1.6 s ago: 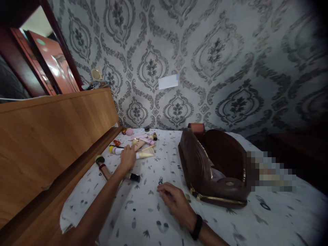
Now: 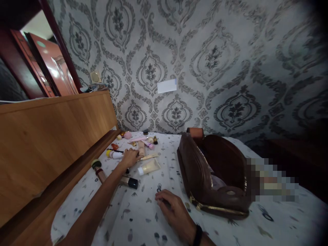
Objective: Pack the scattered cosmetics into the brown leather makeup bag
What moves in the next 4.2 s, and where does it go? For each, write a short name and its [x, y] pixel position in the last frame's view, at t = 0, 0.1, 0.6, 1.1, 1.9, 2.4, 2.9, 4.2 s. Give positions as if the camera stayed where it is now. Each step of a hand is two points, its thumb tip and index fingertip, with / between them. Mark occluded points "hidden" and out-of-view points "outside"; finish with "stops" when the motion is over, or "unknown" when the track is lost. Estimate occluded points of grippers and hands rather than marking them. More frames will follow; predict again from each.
white bottle with silver cap: [117, 155] [117, 155] [117, 155] [117, 155] [118, 155] [119, 154] [135, 161] [149, 172]
left hand: [142, 155]/[138, 154] [142, 156]/[138, 155] [143, 155]/[139, 151] [143, 158]/[140, 156] [120, 159]/[124, 155] [124, 157]/[122, 157] [136, 155]/[136, 153] [146, 165]/[147, 163]
right hand: [158, 199]/[155, 202] [158, 199]/[155, 202] [158, 199]/[155, 203] [159, 199]/[155, 203] [157, 199]/[154, 202] [157, 200]/[154, 203] [152, 186]/[150, 187] [157, 174]/[151, 180]

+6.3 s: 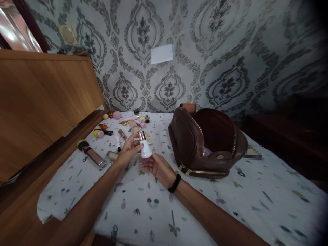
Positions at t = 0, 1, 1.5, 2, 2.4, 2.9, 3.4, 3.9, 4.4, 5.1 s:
white bottle with silver cap: [145, 146] [155, 161] [206, 141] [232, 126] [218, 136] [213, 145] [209, 149] [209, 149] [207, 148] [206, 147]
left hand: [144, 145]/[141, 138] [155, 161]/[155, 151] [158, 159]/[158, 156] [161, 161]/[160, 162] [157, 163]/[157, 163] [157, 163]/[156, 163] [158, 162]/[158, 164] [158, 160]/[158, 164] stops
right hand: [151, 148]/[144, 157] [153, 150]/[151, 144] [223, 124]/[215, 118] [240, 116]/[238, 111] [218, 132]/[215, 129] [214, 146]/[216, 145] [212, 152]/[213, 148] [215, 152]/[213, 151] [214, 152]/[212, 150] [218, 141]/[206, 134]

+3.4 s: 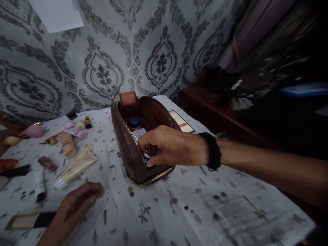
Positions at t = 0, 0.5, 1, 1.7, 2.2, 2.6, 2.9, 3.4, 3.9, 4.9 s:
left hand: [97, 196]/[102, 192] [97, 194]/[102, 192] [97, 194]/[102, 192] [95, 196]/[102, 193] [94, 200]/[100, 195] [67, 187]/[75, 180] [65, 190]/[69, 175] [55, 193]/[59, 178] [45, 187]/[52, 182] [47, 172]/[52, 165]
right hand: [149, 163]/[147, 162] [152, 163]/[149, 164] [151, 163]/[147, 163] [150, 150]/[139, 141] outside [81, 202]/[75, 190] [87, 192]/[81, 180] [84, 196]/[75, 190] [87, 196]/[76, 197] [91, 193]/[81, 195]

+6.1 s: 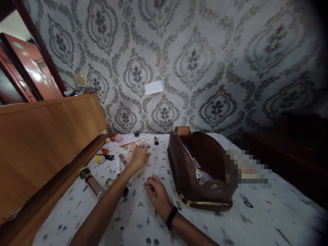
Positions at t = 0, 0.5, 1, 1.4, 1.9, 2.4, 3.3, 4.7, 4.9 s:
small gold bottle with black collar: [156, 141] [157, 139] [154, 150] [155, 172] [149, 179] [148, 183] stops
left hand: [149, 153]/[150, 148] [162, 146]/[161, 143] [155, 151]/[154, 151] [153, 187]/[158, 183] [142, 176]/[144, 167] [143, 176]/[140, 183] [139, 170]/[133, 179] [142, 177]/[143, 177] [142, 177]/[142, 171]
right hand: [150, 189]/[144, 187] [150, 190]/[145, 188] [153, 177]/[148, 172] [159, 170]/[151, 178] [151, 174]/[150, 180] [149, 178]/[149, 181] [148, 178]/[149, 177] [149, 177]/[149, 180] [149, 177]/[149, 180]

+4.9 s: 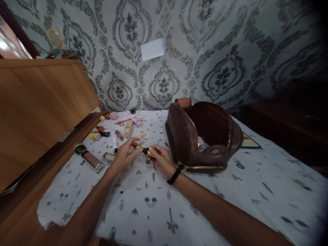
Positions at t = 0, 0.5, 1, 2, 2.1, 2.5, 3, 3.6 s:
small gold bottle with black collar: [146, 151] [146, 151] [146, 151] [146, 153] [146, 153] [146, 154] [143, 157] [144, 164]
left hand: [140, 148]/[140, 143] [141, 148]/[139, 144] [141, 148]/[139, 150] [142, 150]/[142, 152] [142, 150]/[142, 151] [139, 145]/[140, 149] [139, 145]/[137, 151] [142, 151]/[140, 152]
right hand: [148, 147]/[148, 151] [149, 147]/[149, 151] [149, 146]/[149, 152] [149, 147]/[147, 153] [149, 147]/[147, 153] [150, 147]/[143, 155] [143, 153]/[140, 158] [135, 165]/[142, 158]

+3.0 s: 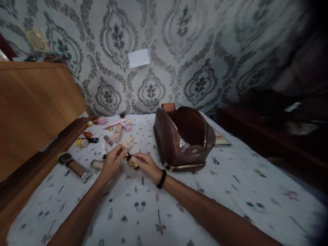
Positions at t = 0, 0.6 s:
small gold bottle with black collar: [131, 161] [132, 168]
right hand: [131, 157]/[128, 163] [123, 170]/[130, 162]

